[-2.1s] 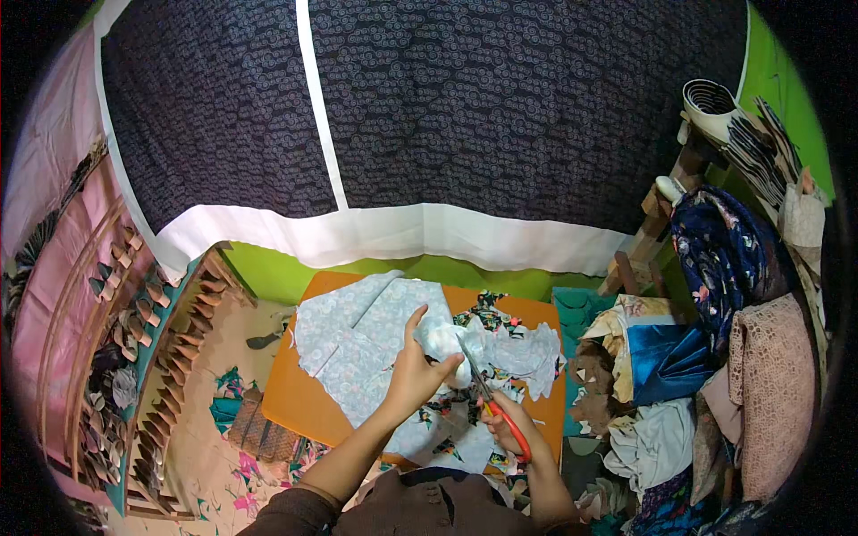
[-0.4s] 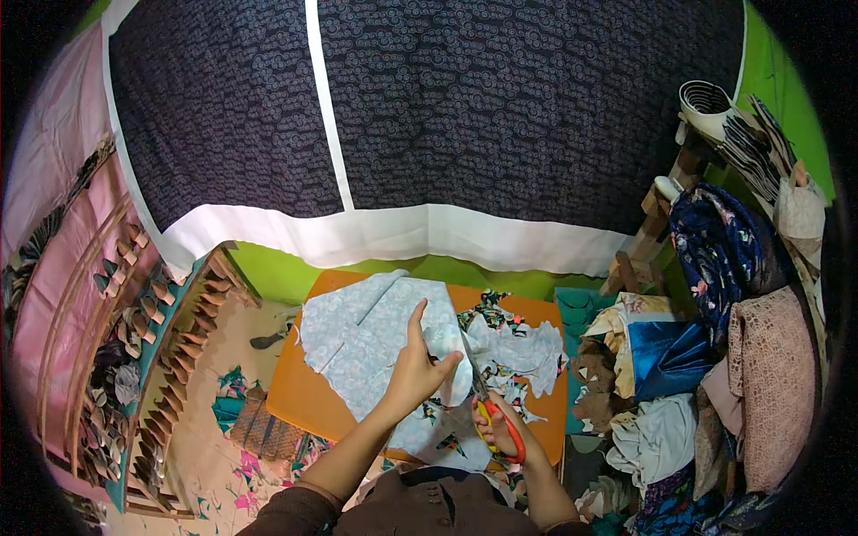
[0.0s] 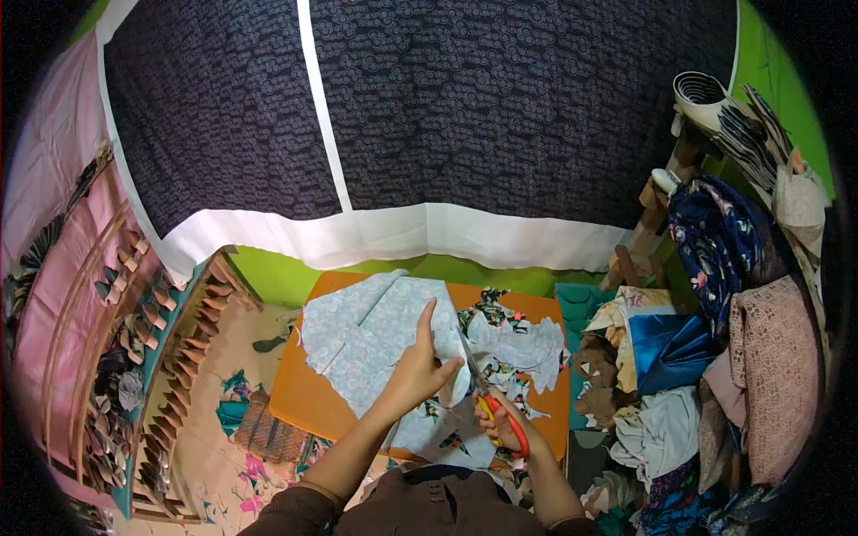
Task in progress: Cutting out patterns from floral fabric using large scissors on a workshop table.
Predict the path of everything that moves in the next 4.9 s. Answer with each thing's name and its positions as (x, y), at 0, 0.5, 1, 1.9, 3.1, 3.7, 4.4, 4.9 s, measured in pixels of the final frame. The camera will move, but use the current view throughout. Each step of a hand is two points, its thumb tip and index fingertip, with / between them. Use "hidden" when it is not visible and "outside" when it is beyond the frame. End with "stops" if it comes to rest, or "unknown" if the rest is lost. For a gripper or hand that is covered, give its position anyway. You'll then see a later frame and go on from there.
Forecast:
large scissors with red and yellow handles: (484, 394) (486, 392) (483, 391) (484, 387) (487, 385) (466, 397) (482, 365) (481, 362)
small pale floral fabric piece: (452, 364) (446, 360) (442, 352) (451, 357) (450, 360) (428, 361) (456, 389) (450, 379)
left hand: (460, 362)/(429, 301) (455, 361)/(424, 303) (451, 345)/(407, 301) (460, 352)/(416, 300) (460, 359)/(425, 305) (432, 351)/(430, 348) (454, 389)/(456, 389) (446, 380)/(445, 382)
right hand: (504, 407)/(474, 402) (493, 397)/(479, 404) (493, 402)/(474, 398) (495, 383)/(473, 392) (493, 385)/(478, 393) (463, 397)/(453, 401) (464, 379)/(470, 366) (469, 376)/(472, 365)

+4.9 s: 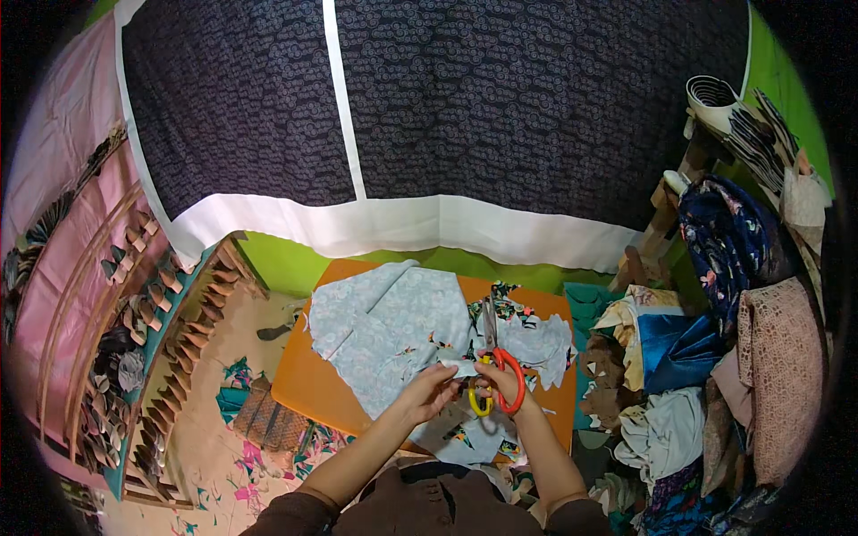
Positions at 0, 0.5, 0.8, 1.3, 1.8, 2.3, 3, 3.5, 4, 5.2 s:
large scissors with red and yellow handles: (492, 352) (479, 351) (485, 346) (471, 389) (464, 392) (461, 395) (458, 396) (458, 398) (461, 397) (475, 406)
small pale floral fabric piece: (460, 368) (459, 375) (457, 370) (421, 336) (425, 344) (421, 348) (418, 347) (414, 345) (416, 345) (437, 358)
left hand: (455, 369)/(454, 372) (444, 369)/(450, 375) (446, 370)/(450, 376) (432, 345)/(426, 339) (440, 356)/(434, 348) (438, 360)/(430, 351) (435, 357)/(427, 351) (432, 359)/(422, 348) (435, 367)/(423, 350) (447, 381)/(443, 355)
right hand: (479, 366)/(482, 355) (473, 375)/(468, 357) (475, 366)/(472, 351) (485, 400)/(463, 386) (464, 411)/(454, 390) (464, 409)/(450, 397) (468, 415)/(448, 394) (479, 403)/(449, 406) (478, 403)/(454, 410) (492, 415)/(468, 418)

